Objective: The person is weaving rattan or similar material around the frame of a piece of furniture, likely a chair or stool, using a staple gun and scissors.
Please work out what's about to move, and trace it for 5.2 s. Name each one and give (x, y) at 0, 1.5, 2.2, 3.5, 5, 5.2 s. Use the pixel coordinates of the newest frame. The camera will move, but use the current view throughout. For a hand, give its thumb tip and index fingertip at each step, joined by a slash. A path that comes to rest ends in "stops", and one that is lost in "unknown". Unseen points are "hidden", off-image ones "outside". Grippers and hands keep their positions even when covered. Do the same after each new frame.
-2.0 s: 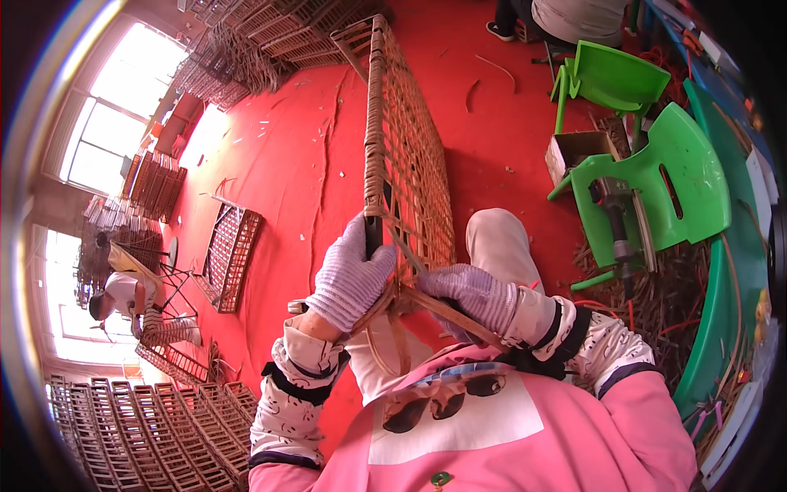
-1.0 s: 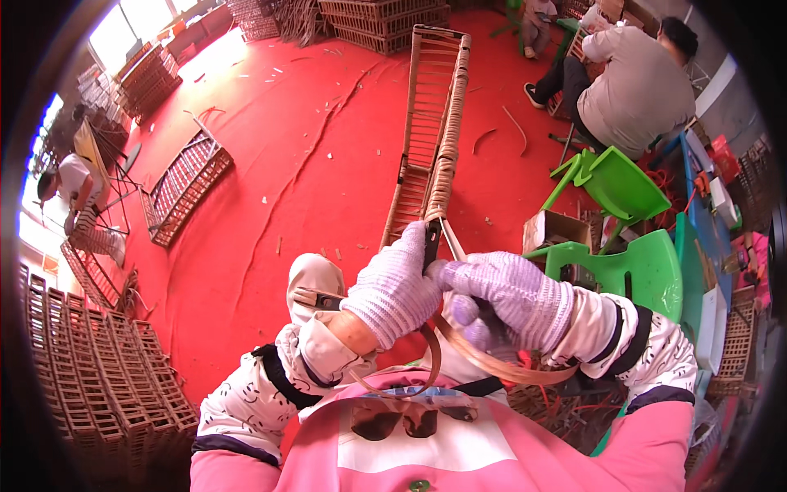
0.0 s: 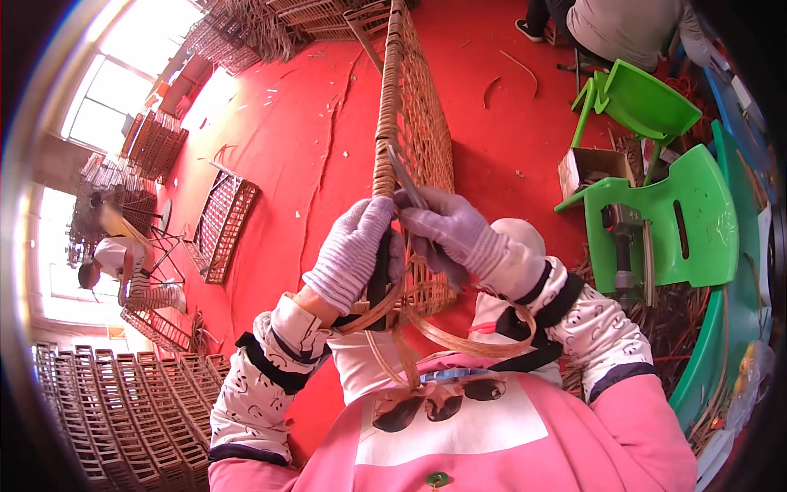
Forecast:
woven rattan panel with black frame: (408, 160) (391, 231) (365, 276) (363, 296) hidden hidden
tan rattan strip: (467, 344) (467, 344) (467, 344) (248, 234) (244, 265) (244, 265)
left hand: (387, 195)/(398, 218) (309, 246)/(311, 249) (328, 355)/(308, 345) (340, 294)/(306, 273) unknown
right hand: (410, 212)/(398, 209) (607, 188)/(609, 159) (376, 249)/(347, 224) (256, 238)/(284, 285) (443, 303)/(431, 308) (444, 304)/(432, 308)

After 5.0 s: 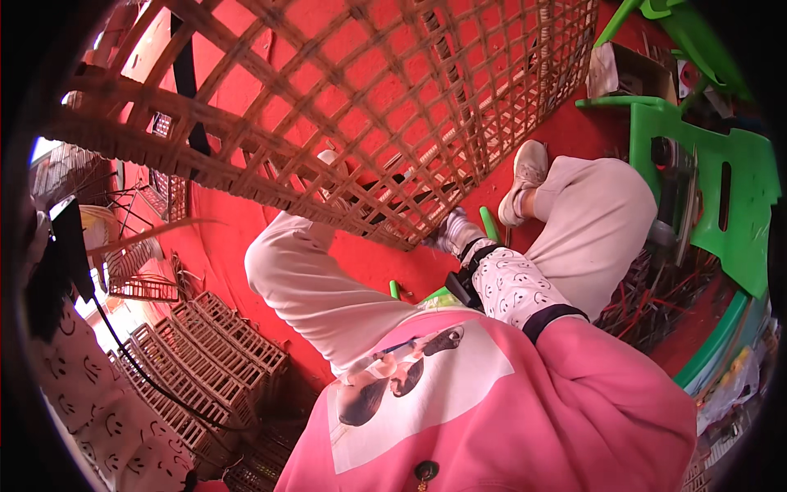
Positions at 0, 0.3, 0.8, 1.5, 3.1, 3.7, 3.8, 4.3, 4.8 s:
woven rattan panel with black frame: hidden hidden hidden (353, 347) (362, 351) (340, 385) (342, 371) (369, 360) (358, 378)
tan rattan strip: (148, 234) (148, 234) (148, 234) outside (314, 57) (376, 103) (385, 104) (442, 115) (371, 90)
right hand: (439, 205)/(425, 211) (440, 206)/(426, 211) (438, 191)/(433, 204) (222, 423)/(221, 394) (216, 224)/(236, 178) (301, 357)/(271, 347) (298, 344)/(270, 331) (294, 323)/(276, 306) (296, 352)/(256, 331)

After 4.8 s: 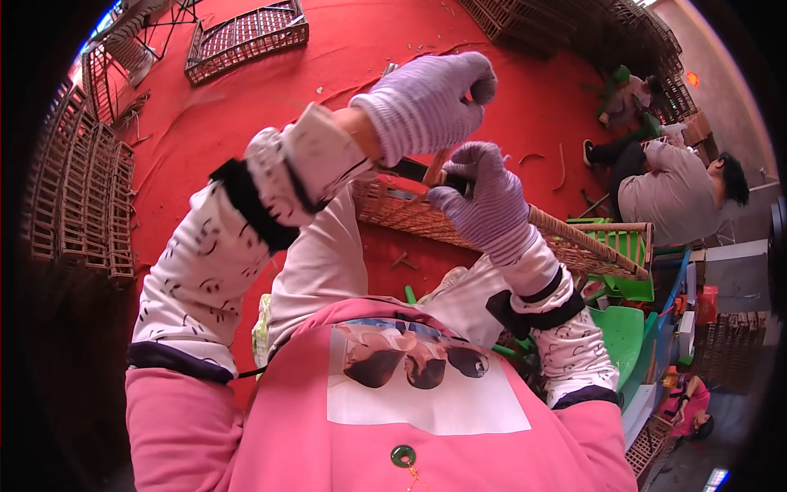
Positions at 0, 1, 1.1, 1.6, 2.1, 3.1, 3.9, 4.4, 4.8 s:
woven rattan panel with black frame: (486, 219) (484, 228) (486, 226) (488, 227) (483, 221) (488, 228) (536, 240) (506, 206) (508, 188)
gray pneumatic staple gun: (554, 327) (554, 327) (554, 327) (554, 327) (554, 327) (554, 327) (554, 327) (547, 318) (578, 319)
tan rattan strip: (440, 160) (421, 162) (422, 194) (418, 156) (416, 142) (391, 229) (332, 167) (238, 91) (373, 139)
left hand: (472, 113)/(471, 94) (433, 212)/(426, 220) (430, 213)/(423, 223) (433, 130)/(401, 129) (412, 252)/(415, 211) (379, 187)/(400, 145) (407, 191)/(398, 190) (374, 116)/(371, 125) (432, 150)/(417, 147)
right hand: (438, 189)/(460, 158) (428, 190)/(433, 172) (430, 189)/(434, 172) (426, 204)/(447, 176) (422, 198)/(424, 179) (405, 207)/(423, 195) (413, 233)/(430, 202) (538, 323)/(564, 325) (568, 323)/(573, 319)

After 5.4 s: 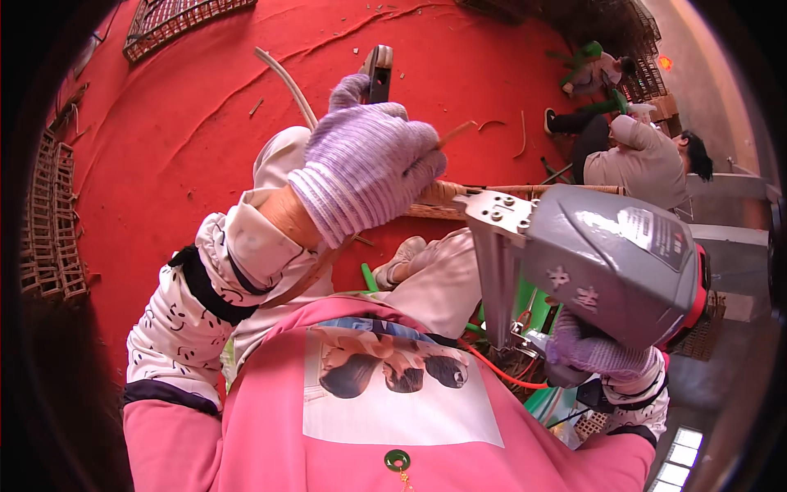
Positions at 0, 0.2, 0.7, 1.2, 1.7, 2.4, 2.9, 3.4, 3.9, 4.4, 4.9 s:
woven rattan panel with black frame: (455, 200) (446, 202) (452, 214) (434, 225) (514, 230) (514, 217) (523, 246) (508, 239) (461, 217) (457, 225) (480, 236)
gray pneumatic staple gun: (590, 271) (572, 261) (553, 271) (550, 280) (528, 320) (512, 303) stops
pink-handled scissors: hidden hidden hidden hidden hidden (514, 454) (498, 467) (599, 364) (472, 207) (488, 215) hidden
tan rattan strip: (453, 135) (448, 145) (454, 169) (445, 162) (390, 140) hidden hidden hidden (432, 159) (438, 143) hidden
left hand: (440, 160)/(417, 162) (427, 170)/(411, 178) (427, 198)/(425, 200) (434, 193)/(414, 194) (388, 171)/(376, 174) (389, 203)/(403, 172) (424, 198)/(435, 169) (439, 180)/(439, 176) (428, 182)/(431, 180) (430, 130)/(431, 123) (389, 242)/(386, 196)
right hand: (654, 169)/(616, 82) (641, 147)/(599, 67) (632, 163)/(597, 90) (540, 341)/(531, 293) (517, 321)/(523, 317) (540, 356)/(559, 366) (475, 470)/(498, 465) (574, 365)/(599, 350) (475, 236)/(476, 164) (480, 238)/(498, 186) (518, 415)/(522, 426)

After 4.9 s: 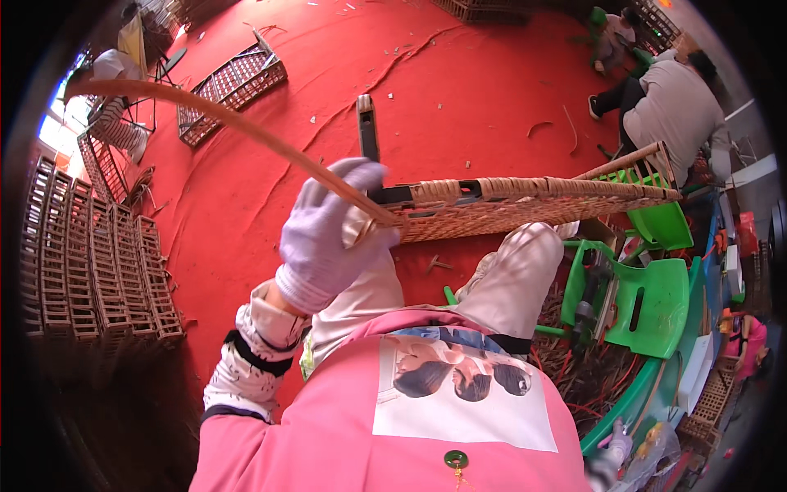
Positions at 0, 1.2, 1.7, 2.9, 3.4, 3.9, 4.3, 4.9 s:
woven rattan panel with black frame: (492, 209) (476, 199) (464, 197) (472, 215) (482, 212) (485, 220) (483, 219) (490, 223)
tan rattan strip: (246, 127) (461, 111) (457, 85) (403, 64) (404, 110) (406, 163) (407, 207) (386, 274)
left hand: (391, 224)/(376, 187) (322, 191)/(298, 112) (433, 188)/(413, 146) (435, 226)/(420, 184) (414, 224)/(420, 192) (360, 157)/(373, 165) (418, 261)/(406, 258) (445, 321)/(445, 314)
right hand: (615, 424)/(621, 437) (472, 80)/(439, 109) (478, 90)/(478, 133) (389, 55)/(401, 78) (417, 207)/(426, 147) (420, 210)/(409, 193) stops

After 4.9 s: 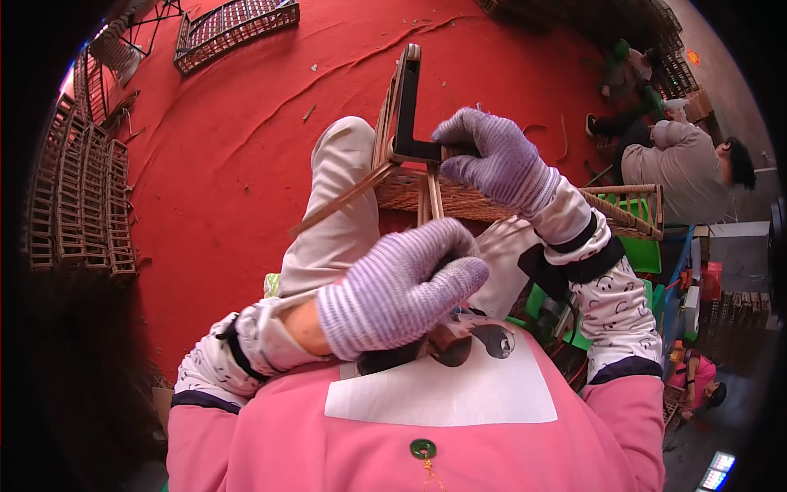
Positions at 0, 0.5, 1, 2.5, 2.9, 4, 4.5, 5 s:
tan rattan strip: (433, 203) (437, 127) (443, 120) hidden (427, 125) (418, 183) (415, 184) (425, 116)
left hand: (469, 271)/(467, 265) (464, 69)/(459, 57) (485, 67)/(478, 51) (457, 115)/(459, 102) (452, 85)/(446, 62) (423, 205)/(427, 208) (384, 135)/(393, 107) (436, 146)/(437, 173)
right hand: (442, 168)/(439, 141) (438, 180)/(455, 145) (438, 172)/(436, 147) (430, 172)/(438, 144) (424, 176)/(430, 144) (426, 180)/(422, 145) (402, 179)/(430, 163) (419, 194)/(438, 170)

